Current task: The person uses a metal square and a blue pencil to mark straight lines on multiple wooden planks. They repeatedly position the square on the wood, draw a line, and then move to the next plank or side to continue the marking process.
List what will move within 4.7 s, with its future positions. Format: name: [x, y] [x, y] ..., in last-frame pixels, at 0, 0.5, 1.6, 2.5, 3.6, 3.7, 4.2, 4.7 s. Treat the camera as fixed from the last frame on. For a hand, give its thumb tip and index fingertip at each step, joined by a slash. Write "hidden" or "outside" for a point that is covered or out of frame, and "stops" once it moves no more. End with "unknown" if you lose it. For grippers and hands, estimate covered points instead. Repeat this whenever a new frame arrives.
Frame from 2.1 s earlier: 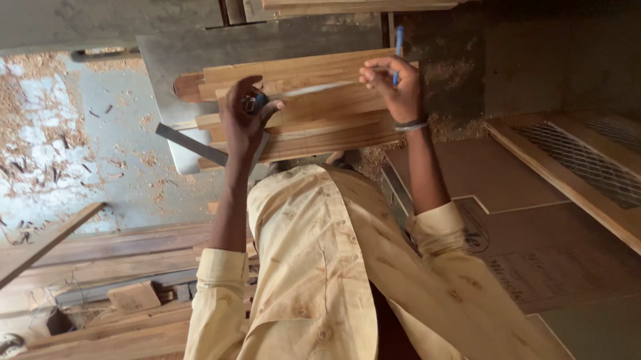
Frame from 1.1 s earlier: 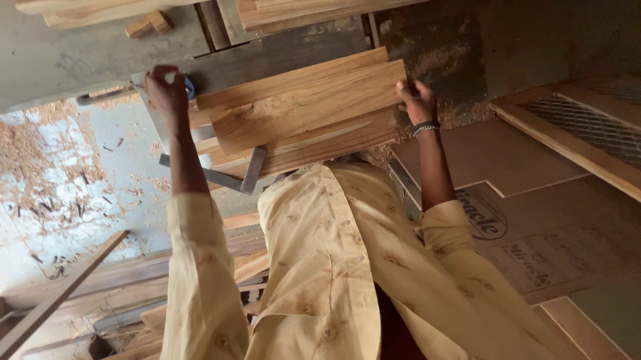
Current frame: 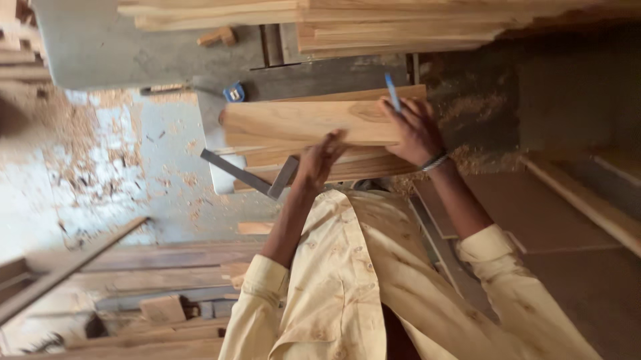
blue pencil: [393, 93] [429, 89] [382, 127] [454, 144] [444, 154] [441, 154] [443, 151] [438, 152]
metal try square: [245, 177] [229, 153] [377, 147] [377, 92] [413, 74] stops
wooden plank with a dark knot: [320, 123] [334, 113] [342, 100] stops
left hand: [330, 136]/[337, 131] [293, 173]/[275, 158] [324, 174]/[314, 124] [331, 140]/[357, 127] [374, 127]/[390, 107] [371, 129]/[388, 108] [374, 126]/[389, 106] [369, 119]/[388, 108]
right hand: [386, 145]/[383, 101] [398, 139]/[415, 93] [375, 139]/[372, 130] [450, 135]/[475, 115] [440, 144]/[445, 150] [438, 143]/[443, 149] [439, 142]/[437, 145] [434, 145]/[432, 148]

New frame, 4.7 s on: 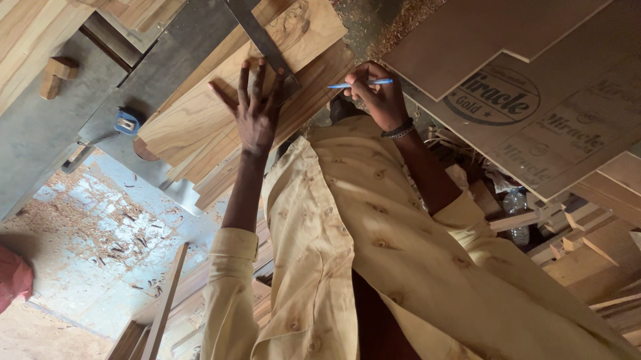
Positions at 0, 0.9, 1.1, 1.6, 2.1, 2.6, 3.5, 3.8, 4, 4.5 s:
blue pencil: [361, 84] [302, 68] [307, 69] [275, 21] [328, 71] [354, 55] [326, 73] [323, 74] [322, 75] [317, 76]
metal try square: [262, 42] [261, 42] [261, 43] [257, 44] [260, 53] [212, 93] [246, 76] [248, 72] [252, 72] [248, 65]
left hand: [277, 90]/[283, 70] [282, 95]/[279, 71] [283, 96]/[279, 71] [279, 95]/[278, 72] [273, 102]/[270, 79] [232, 134]/[232, 120] [253, 111]/[257, 94] [257, 108]/[259, 92] [259, 108]/[262, 88] [255, 107]/[261, 85]
right hand: [351, 80]/[353, 83] [288, 63]/[280, 54] [300, 68]/[307, 69] [256, 24]/[265, 20] [321, 76]/[318, 67] [350, 51]/[346, 41] [320, 70]/[315, 62] [316, 72]/[312, 63] [316, 75]/[312, 66] [311, 74]/[306, 66]

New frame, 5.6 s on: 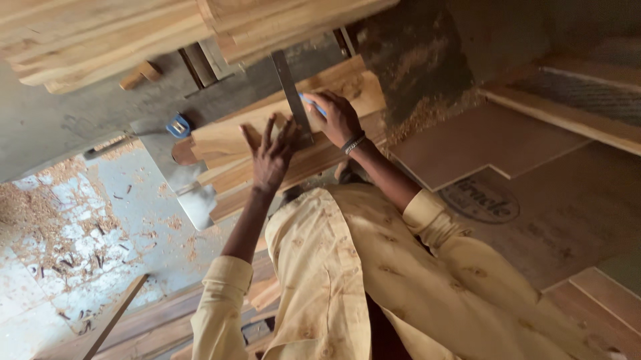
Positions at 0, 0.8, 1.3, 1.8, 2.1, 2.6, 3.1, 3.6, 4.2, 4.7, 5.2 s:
blue pencil: [314, 106] [324, 127] [360, 115] [320, 123] [317, 119] [302, 125] [301, 134] [304, 131] [307, 131] [258, 155] [256, 161]
metal try square: [293, 101] [294, 98] [287, 123] [285, 125] [276, 127] [264, 128] [258, 134] [259, 135] [261, 133] [275, 148] [277, 147]
left hand: [295, 148]/[301, 128] [293, 147]/[300, 127] [291, 158]/[279, 145] [304, 153]/[318, 151] [291, 154]/[304, 149] [280, 154]/[286, 152] [275, 159]/[280, 155] [276, 158]/[283, 155] [280, 156]/[284, 153] [287, 158]/[291, 159] [288, 156]/[293, 159]
right hand: [311, 107]/[307, 95] [314, 123]/[315, 117] [352, 118]/[343, 107] [323, 169]/[311, 141] [324, 162]/[309, 140] [313, 163]/[295, 146] [308, 168]/[293, 150] [308, 167]/[298, 148] [309, 167]/[299, 146] [245, 154]/[257, 157] [245, 163]/[256, 161]

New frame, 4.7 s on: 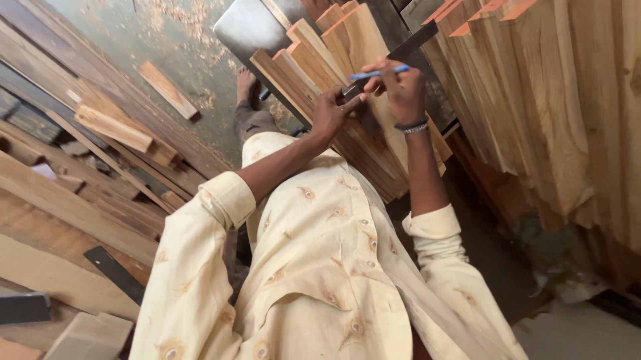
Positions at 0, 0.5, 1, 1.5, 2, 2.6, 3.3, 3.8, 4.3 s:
blue pencil: [380, 73] [376, 74] [424, 43] [405, 121] [394, 97] [394, 99] [396, 99] [371, 57] [365, 54]
metal try square: [367, 80] [368, 82] [379, 76] [379, 72] [363, 45] [363, 46] [365, 46] [364, 52] [352, 63]
left hand: [363, 99]/[356, 101] [365, 99]/[356, 103] [364, 100]/[355, 105] [363, 97]/[356, 101] [348, 70]/[342, 77] [349, 71]/[342, 76] [351, 72]/[343, 73] [352, 75]/[342, 79] [351, 75]/[340, 79]
right hand: [384, 59]/[369, 69] [375, 63]/[370, 72] [422, 26]/[422, 33] [362, 140]/[384, 115] [352, 115]/[372, 92] [353, 115]/[371, 98] [352, 114]/[372, 97] [379, 45]/[362, 50] [370, 41]/[360, 51]

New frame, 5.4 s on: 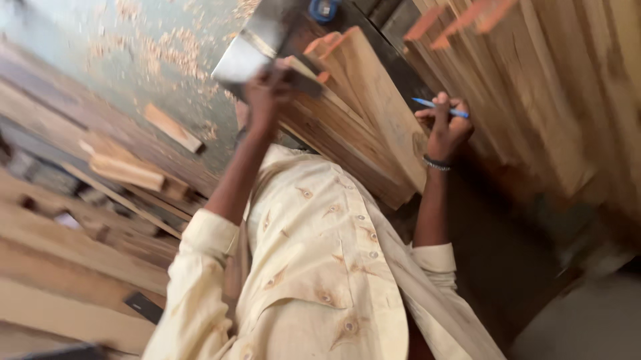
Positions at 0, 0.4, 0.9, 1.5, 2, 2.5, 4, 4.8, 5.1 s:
blue pencil: [441, 108] [458, 122] [466, 157] [542, 138] [483, 159] hidden [419, 198] [414, 189] [419, 194]
metal try square: [284, 48] [249, 23] [273, 9] outside outside outside stops
wooden plank with a dark knot: [381, 102] [402, 110] [424, 139] [516, 111] hidden hidden hidden hidden hidden
wooden plank with arched grain: hidden hidden [405, 104] [405, 104] [405, 104] [393, 106] [381, 120] [372, 117] [367, 121]
left hand: [281, 67]/[284, 67] [241, 55]/[234, 61] [263, 39]/[254, 49] [259, 24]/[247, 38] [265, 23]/[248, 41] [355, 37]/[332, 37] [327, 66]/[332, 49] [330, 46]/[333, 42] [326, 38]/[328, 35]
right hand: [443, 95]/[436, 97] [405, 133]/[447, 106] [408, 160]/[459, 136] [500, 135]/[537, 124] [471, 153]/[471, 146] [433, 144]/[427, 152] [418, 182]/[428, 181] [410, 174]/[423, 173] [419, 176]/[426, 177]

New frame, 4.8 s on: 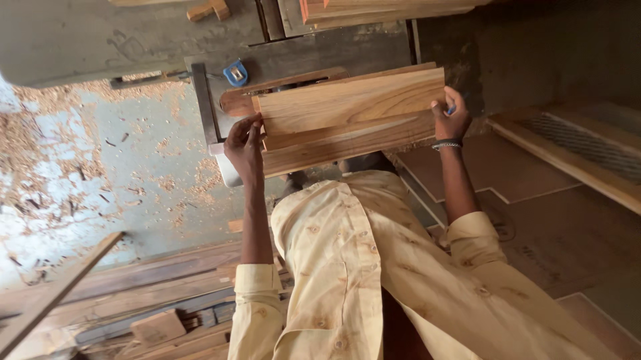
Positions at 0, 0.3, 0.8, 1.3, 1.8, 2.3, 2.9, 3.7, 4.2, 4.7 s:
blue pencil: [451, 110] [457, 112] hidden hidden hidden hidden [436, 102] [428, 153] [407, 144] [426, 135]
metal try square: [206, 112] [206, 112] [206, 112] [206, 112] [206, 112] [206, 112] [206, 112] [124, 129] [90, 91] [308, 90]
wooden plank with arched grain: [351, 102] [350, 108] [346, 102] [344, 77] stops
left hand: [255, 121]/[255, 116] [249, 120]/[249, 114] [244, 94]/[240, 86] [274, 6]/[269, 2] [333, 0]/[335, 8] [341, 36]/[340, 36] [189, 160]/[184, 157] [134, 156]/[144, 154] [120, 140]/[100, 125] [302, 127]/[317, 110]
right hand: [433, 103]/[445, 88] [441, 99]/[451, 90] [514, 49]/[507, 36] outside [492, 11]/[484, 13] [460, 28]/[458, 26] [424, 87]/[421, 80] [427, 134]/[427, 124] [402, 123]/[403, 110] [430, 122]/[433, 106]

